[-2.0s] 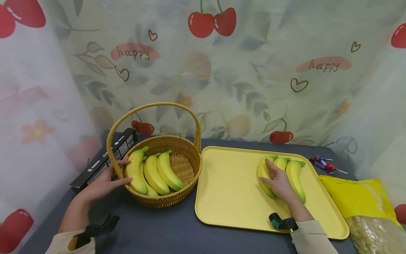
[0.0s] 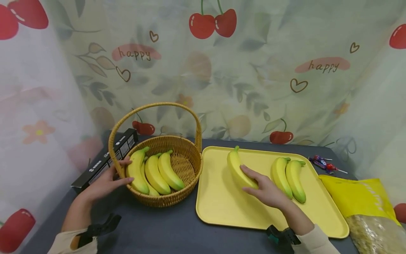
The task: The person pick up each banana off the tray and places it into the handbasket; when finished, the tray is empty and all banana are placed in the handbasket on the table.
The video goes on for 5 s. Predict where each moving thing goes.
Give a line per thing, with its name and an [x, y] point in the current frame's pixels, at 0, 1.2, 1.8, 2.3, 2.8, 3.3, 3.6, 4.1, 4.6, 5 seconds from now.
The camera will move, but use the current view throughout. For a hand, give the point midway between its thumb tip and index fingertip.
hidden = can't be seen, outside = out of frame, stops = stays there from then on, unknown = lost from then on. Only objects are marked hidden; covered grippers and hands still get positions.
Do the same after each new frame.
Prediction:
yellow banana: [237, 171] [172, 165] [155, 163] [150, 171] stops
right hand: [239, 174] [179, 169] [159, 162] [153, 165] [155, 161] [158, 162] [165, 158] [197, 157] [237, 166] [259, 158]

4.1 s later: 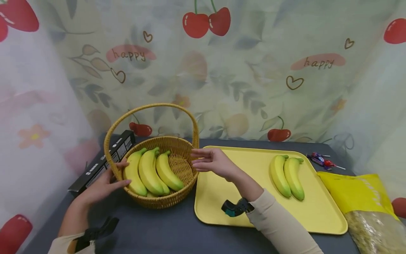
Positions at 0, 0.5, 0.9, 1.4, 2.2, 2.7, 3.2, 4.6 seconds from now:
yellow banana: [278, 176] [278, 176] [278, 176] [278, 176] [262, 169] [261, 168] [252, 165] [185, 163]
right hand: [194, 157] [234, 165] [256, 157] [270, 161] [261, 170] [261, 169] [255, 168] [193, 167]

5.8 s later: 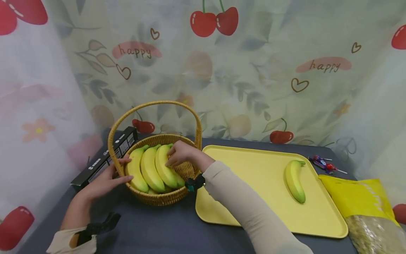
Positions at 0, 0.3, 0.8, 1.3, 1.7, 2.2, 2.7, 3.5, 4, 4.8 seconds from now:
right hand: [168, 162] [169, 164] [170, 157] [189, 151] [213, 156] [243, 161] [274, 162] [295, 166] [291, 171] [290, 173]

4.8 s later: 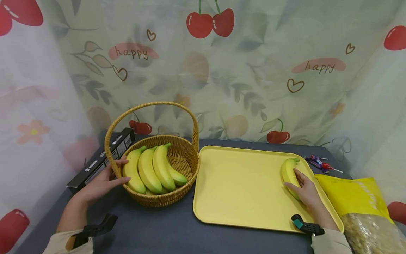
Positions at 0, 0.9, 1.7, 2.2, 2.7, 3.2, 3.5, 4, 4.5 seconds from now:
yellow banana: [289, 177] [285, 169] [248, 162] [207, 166] [180, 157] [174, 159] stops
right hand: [286, 172] [282, 167] [248, 165] [211, 169] [184, 156] [175, 156] stops

